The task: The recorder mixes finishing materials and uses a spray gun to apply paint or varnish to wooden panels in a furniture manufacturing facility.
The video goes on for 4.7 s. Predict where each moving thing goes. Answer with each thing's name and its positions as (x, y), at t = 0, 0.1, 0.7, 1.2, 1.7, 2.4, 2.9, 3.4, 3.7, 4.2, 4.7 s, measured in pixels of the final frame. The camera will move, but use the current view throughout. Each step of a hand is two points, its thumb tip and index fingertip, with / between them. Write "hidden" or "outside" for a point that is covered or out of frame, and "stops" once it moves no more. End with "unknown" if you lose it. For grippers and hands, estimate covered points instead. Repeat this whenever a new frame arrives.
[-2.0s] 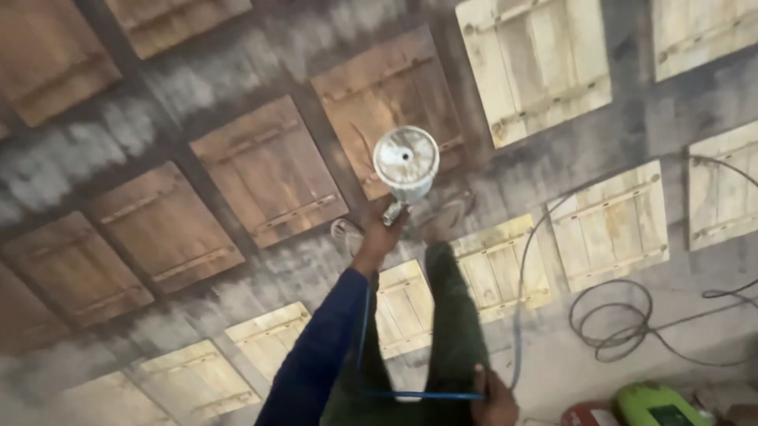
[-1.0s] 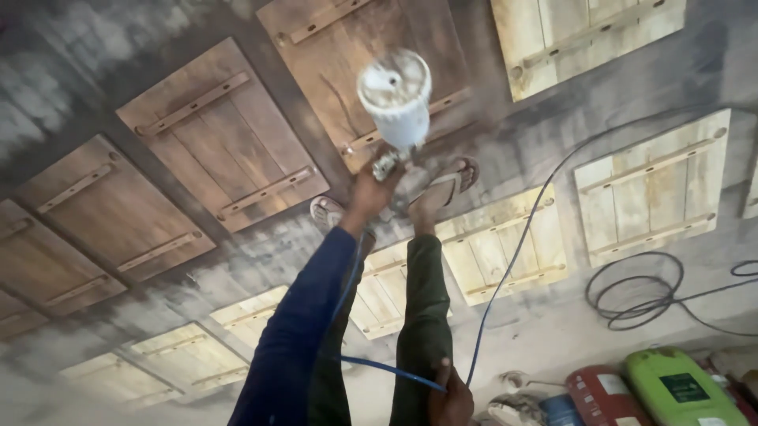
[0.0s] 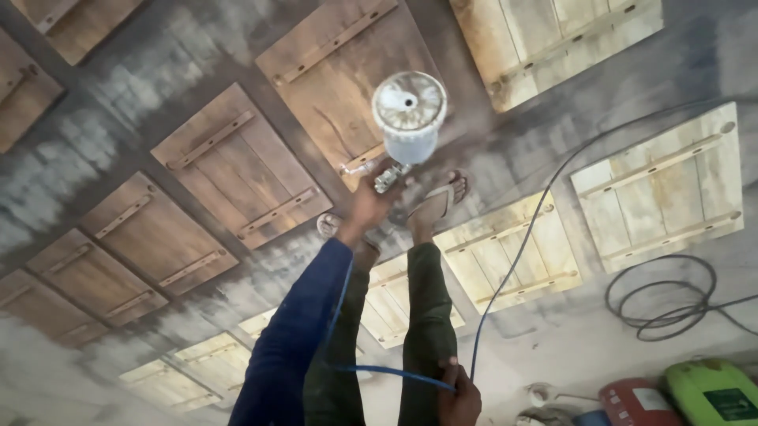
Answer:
spray gun with white cup: (407, 130) (414, 125) (403, 78) (410, 38) (464, 102) (477, 57) outside (547, 69) outside (554, 51) outside
long blue air hose: (448, 386) (448, 388) (459, 370) (474, 370) (494, 368) (518, 359) (528, 355) (534, 351) (534, 354) (579, 340) (610, 330)
left hand: (403, 185)/(396, 164) (410, 181)/(403, 158) (407, 130)/(399, 109) (416, 103)/(402, 78) (455, 156)/(445, 131) (475, 116)/(462, 92) (474, 64)/(461, 37) (528, 128)/(522, 101) (504, 42)/(492, 8) (530, 107)/(523, 77) outside
right hand: (452, 362)/(444, 364) (451, 361)/(445, 362) (444, 368)/(452, 353) (458, 361)/(465, 351) (478, 353)/(484, 347) (502, 345)/(504, 339) (512, 337)/(513, 331) (523, 336)/(522, 326) (521, 337)/(522, 332) (566, 313)/(566, 309) (595, 311)/(595, 308)

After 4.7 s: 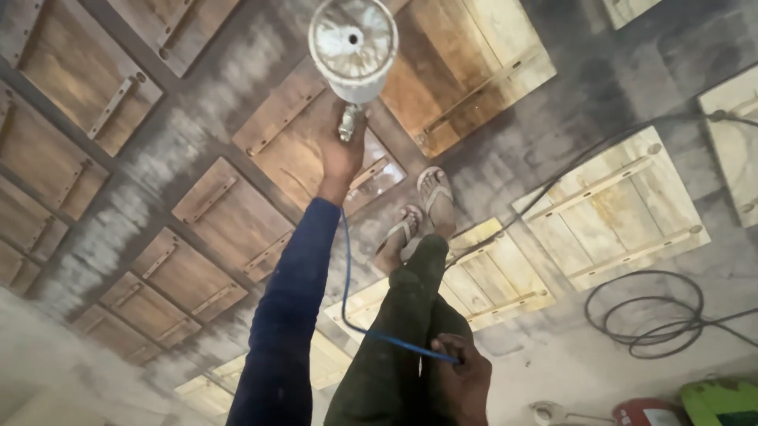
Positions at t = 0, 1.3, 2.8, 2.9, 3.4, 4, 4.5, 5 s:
spray gun with white cup: (353, 67) (426, 72) (485, 85) (486, 74) (442, 13) (493, 247) (610, 213) (480, 264)
long blue air hose: (450, 359) (484, 349) (494, 342) (496, 342) (526, 356) (654, 404) (646, 399) (638, 401)
left hand: (363, 113)/(352, 95) (424, 132)/(410, 107) (476, 136)/(466, 114) (472, 135)/(463, 110) (442, 78)/(422, 54) (485, 276)/(476, 261) (570, 244)/(568, 210) (480, 284)/(470, 274)
right hand: (437, 343)/(444, 340) (473, 333)/(480, 327) (482, 326)/(486, 321) (486, 326)/(489, 320) (510, 339)/(523, 332) (633, 390)/(639, 377) (631, 393)/(637, 382) (614, 391)/(620, 382)

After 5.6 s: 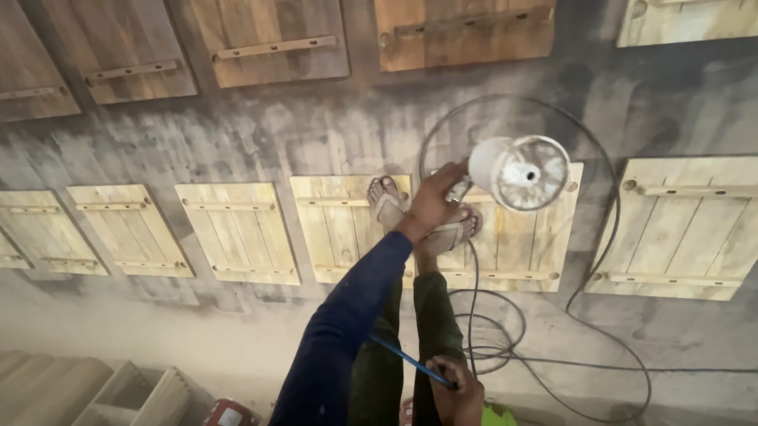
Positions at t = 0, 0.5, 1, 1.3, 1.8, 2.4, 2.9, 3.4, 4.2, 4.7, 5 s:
spray gun with white cup: (507, 173) (354, 142) outside outside outside outside outside hidden hidden hidden hidden
long blue air hose: (444, 381) (451, 379) (450, 306) (434, 294) (422, 277) (442, 250) (520, 252) (604, 102) outside outside outside
left hand: (459, 197)/(470, 163) (339, 173)/(333, 157) (438, 32)/outside (387, 43)/outside (220, 3)/(218, 2) outside outside unknown
right hand: (429, 365)/(440, 360) (434, 368)/(447, 359) (435, 285)/(449, 279) (412, 280)/(425, 271) (402, 264)/(418, 252) (427, 236)/(437, 225) (502, 235)/(510, 221) (592, 100)/(592, 88) outside outside outside

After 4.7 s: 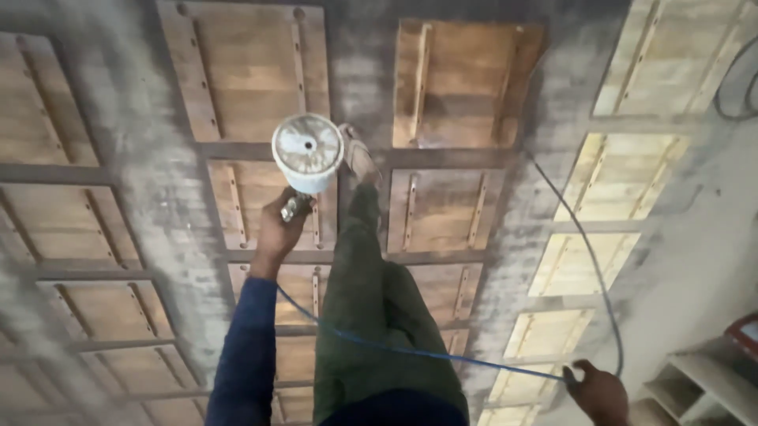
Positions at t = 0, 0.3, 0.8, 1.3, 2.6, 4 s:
spray gun with white cup: (307, 163) (304, 177) (310, 186) (299, 134) (312, 95) (334, 82)
long blue air hose: (559, 379) (539, 397) (506, 358) (455, 321) (384, 258) (393, 249)
left hand: (313, 202)/(307, 189) (326, 220)/(321, 208) (320, 229)/(316, 217) (312, 174)/(307, 164) (318, 114)/(310, 100) (337, 108)/(324, 90)
right hand: (564, 370)/(575, 364) (543, 393)/(554, 392) (507, 356)/(516, 363) (458, 313)/(462, 319) (374, 254)/(378, 252) (381, 244)/(384, 239)

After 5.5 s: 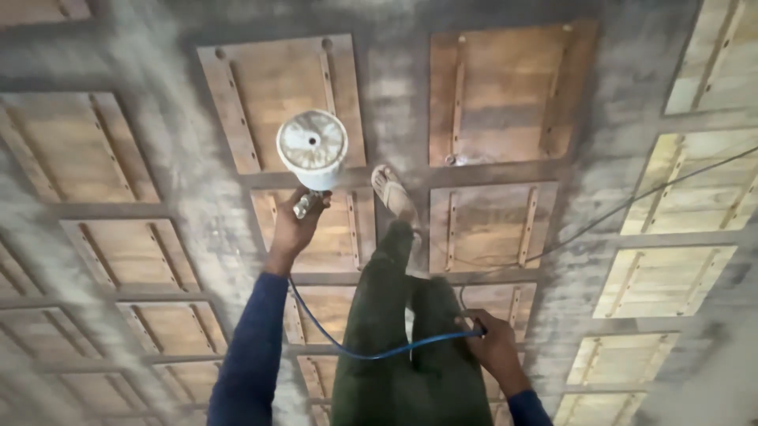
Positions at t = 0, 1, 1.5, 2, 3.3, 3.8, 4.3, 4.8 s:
spray gun with white cup: (313, 160) outside hidden outside outside outside outside outside
long blue air hose: (474, 333) (623, 261) outside outside outside outside outside outside
left hand: (326, 201)/(322, 191) outside unknown
right hand: (459, 321)/(465, 313) (561, 228)/(566, 218) outside outside outside outside outside outside

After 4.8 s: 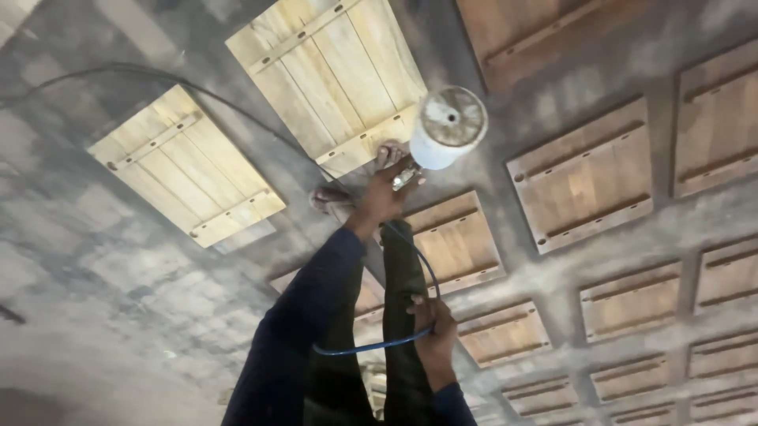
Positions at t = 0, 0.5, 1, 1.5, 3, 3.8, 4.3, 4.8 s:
spray gun with white cup: (439, 137) (497, 106) outside (455, 101) (470, 53) outside outside outside
long blue air hose: (426, 333) (464, 314) (510, 273) (464, 305) (442, 308) (457, 295) (463, 289) (464, 279)
left hand: (417, 181)/(411, 156) (452, 147)/(462, 101) (603, 38)/outside (420, 145)/(424, 109) (457, 112)/(450, 89) (519, 50)/(520, 32) (555, 25)/(554, 8) outside
right hand: (422, 304)/(418, 301) (455, 296)/(455, 288) (511, 271)/(498, 261) (465, 292)/(457, 290) (442, 295)/(427, 297) (459, 287)/(447, 281) (463, 280)/(458, 273) (464, 272)/(454, 268)

